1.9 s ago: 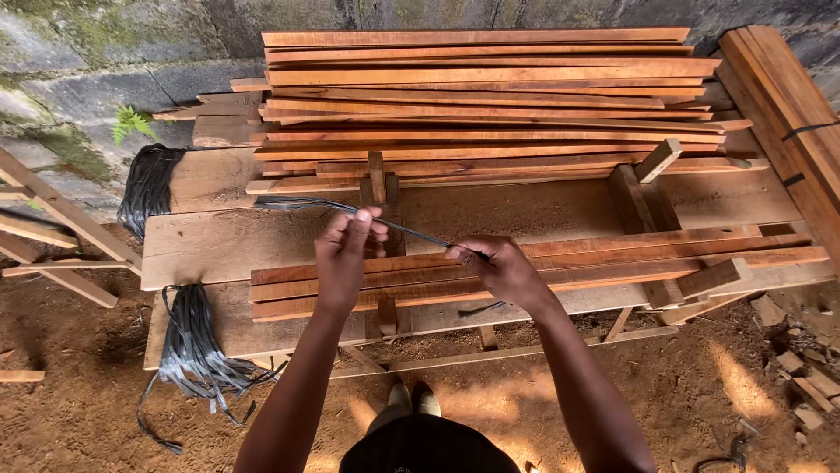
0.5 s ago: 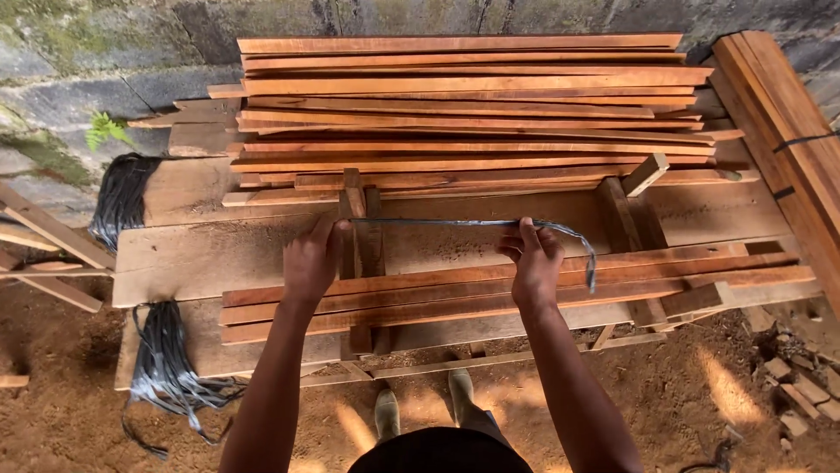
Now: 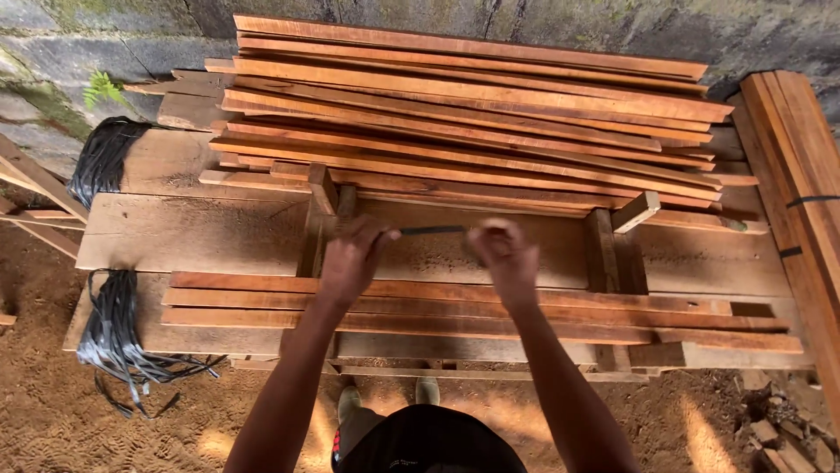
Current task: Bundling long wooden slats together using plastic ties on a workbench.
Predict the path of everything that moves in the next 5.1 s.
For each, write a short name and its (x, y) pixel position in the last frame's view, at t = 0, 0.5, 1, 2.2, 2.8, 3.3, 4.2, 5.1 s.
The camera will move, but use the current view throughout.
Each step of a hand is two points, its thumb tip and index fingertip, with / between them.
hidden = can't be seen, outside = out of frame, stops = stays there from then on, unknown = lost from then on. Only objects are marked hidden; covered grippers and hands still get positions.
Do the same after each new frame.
black plastic tie strip: (433, 230) (444, 224) (422, 223) (420, 286) (438, 287) (421, 307) (371, 300) (369, 280)
left hand: (400, 230)/(394, 230) (407, 223)/(407, 222) (356, 225)/(353, 227) (407, 342)/(406, 345) (383, 360)/(396, 351) (381, 375)/(391, 365) (330, 337)/(342, 320) (355, 266)/(361, 249)
right hand: (461, 238)/(474, 222) (469, 228)/(466, 228) (472, 231)/(469, 231) (428, 282)/(428, 288) (431, 289)/(438, 295) (418, 340)/(412, 334) (380, 285)/(378, 290) (383, 266)/(382, 263)

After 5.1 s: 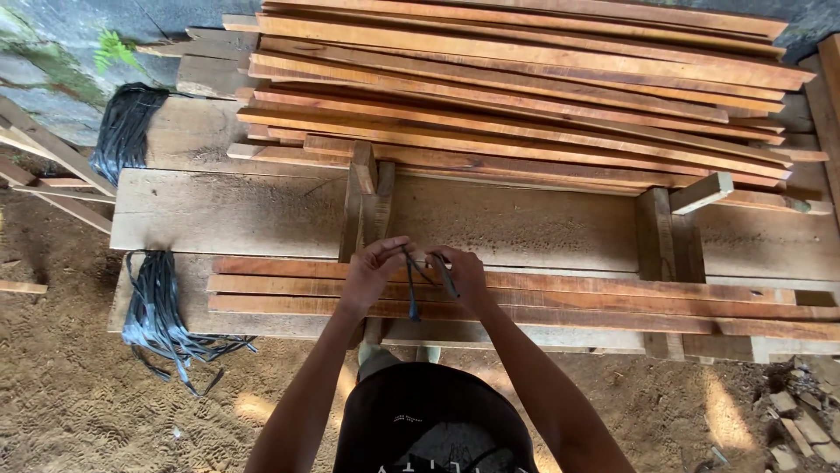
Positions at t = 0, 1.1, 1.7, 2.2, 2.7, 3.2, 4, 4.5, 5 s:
black plastic tie strip: (415, 269) (404, 268) (408, 268) (414, 258) (411, 257) (408, 261) (418, 276) (417, 281) (416, 251)
left hand: (401, 255)/(406, 237) (391, 248)/(396, 244) (404, 259)/(408, 254) (398, 257)/(405, 253) (401, 259)/(398, 244) (402, 265)/(402, 253) (407, 357)/(416, 353) (417, 344)/(422, 342) (396, 271)/(398, 266)
right hand: (429, 255)/(426, 251) (420, 261)/(422, 249) (414, 227)/(412, 229) (421, 248)/(422, 245) (416, 247)/(416, 246) (408, 259)/(405, 253) (406, 267)/(406, 267) (399, 269)/(393, 267) (409, 259)/(411, 262)

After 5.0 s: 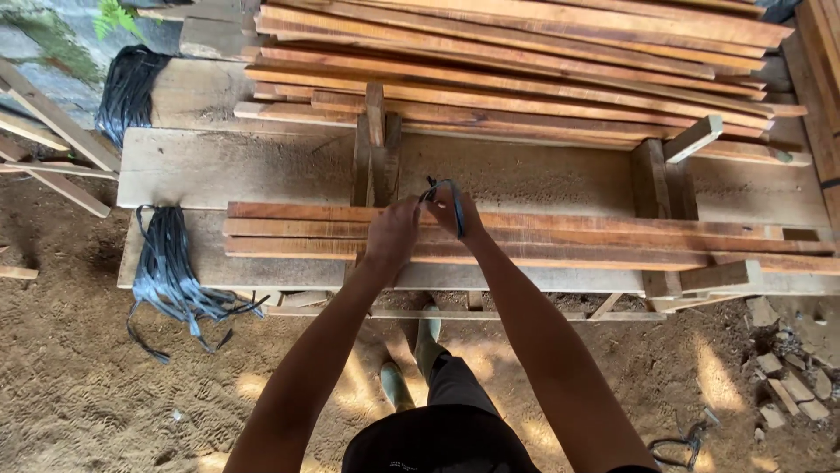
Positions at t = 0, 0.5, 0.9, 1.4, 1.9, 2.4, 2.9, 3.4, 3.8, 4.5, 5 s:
black plastic tie strip: (433, 192) (418, 207) (419, 200) (419, 202) (426, 203) (431, 217) (428, 217) (426, 215) (422, 214) (421, 219) (428, 219)
left hand: (416, 210)/(417, 206) (416, 192)/(418, 189) (420, 180)/(418, 177) (424, 191)/(417, 191) (430, 207)/(427, 198) (427, 207)/(424, 211) (429, 206)/(421, 223) (422, 200)/(424, 202) (422, 189)/(421, 205) (408, 190)/(406, 201) (425, 200)/(424, 202)
right hand: (427, 201)/(428, 206) (435, 189)/(428, 192) (437, 187)/(428, 191) (424, 197)/(428, 191) (436, 187)/(436, 191) (434, 204)/(436, 199) (432, 211)/(431, 201) (433, 210)/(430, 199) (438, 209)/(436, 199) (428, 190)/(434, 197) (430, 201)/(430, 194)

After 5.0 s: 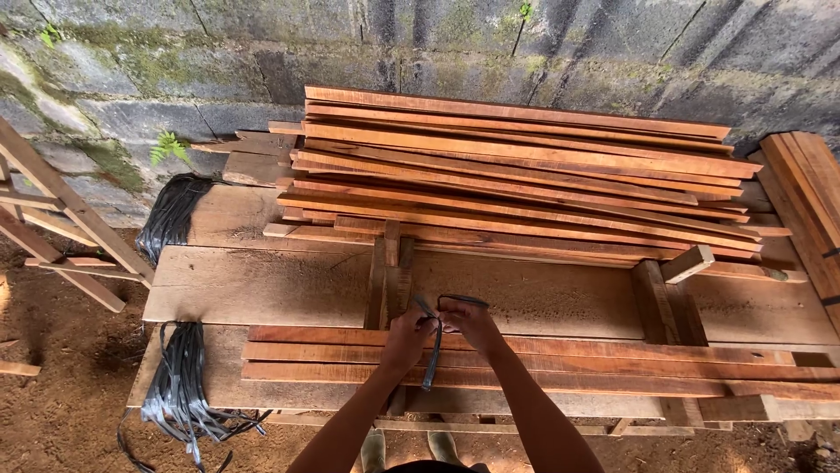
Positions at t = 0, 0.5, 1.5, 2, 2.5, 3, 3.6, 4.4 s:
black plastic tie strip: (437, 336) (436, 341) (430, 339) (435, 339) (433, 338) (428, 338) (428, 335) (422, 344)
left hand: (435, 320)/(434, 320) (426, 324)/(420, 331) (427, 324)/(425, 321) (427, 332)/(429, 326) (424, 331)/(425, 324) (412, 307)/(422, 314) (412, 315)/(425, 327) (407, 326)/(417, 338)
right hand: (439, 317)/(439, 309) (444, 309)/(450, 317) (436, 329)/(438, 322) (441, 320)/(441, 319) (441, 316)/(436, 316) (444, 295)/(439, 304) (445, 279)/(445, 283) (452, 286)/(447, 293)

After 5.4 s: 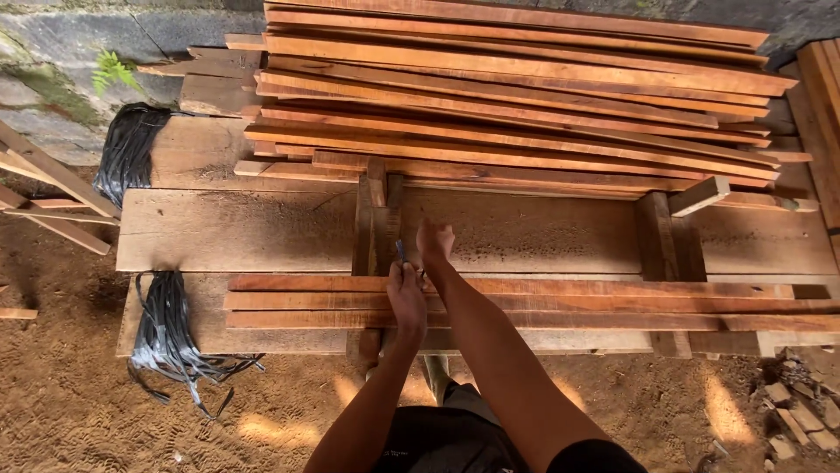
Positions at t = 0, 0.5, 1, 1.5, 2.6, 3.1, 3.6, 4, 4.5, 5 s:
left hand: (404, 264)/(416, 271) (405, 267)/(418, 281) (408, 262)/(422, 274) (408, 274)/(420, 288) (412, 274)/(422, 286) (410, 272)/(423, 287) (406, 267)/(419, 275) (415, 273)/(426, 288) (422, 268)/(435, 284) (414, 266)/(421, 273)

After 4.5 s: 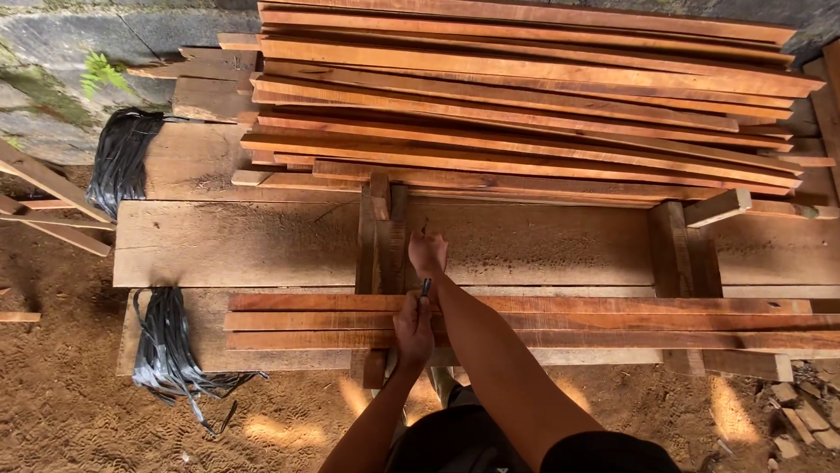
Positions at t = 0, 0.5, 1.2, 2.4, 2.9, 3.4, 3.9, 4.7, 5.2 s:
left hand: (422, 295)/(435, 311) (414, 291)/(421, 298) (408, 292)/(424, 303) (409, 258)/(416, 265) (410, 262)/(417, 264) (418, 288)/(422, 282) (425, 279)/(428, 284) (429, 292)/(427, 283) (429, 284)/(426, 285)
right hand: (421, 240)/(419, 254) (429, 246)/(424, 254) (415, 240)/(412, 257) (431, 311)/(438, 321) (423, 311)/(434, 322) (428, 311)/(436, 323) (442, 303)/(443, 328) (408, 251)/(402, 267) (429, 291)/(430, 277)

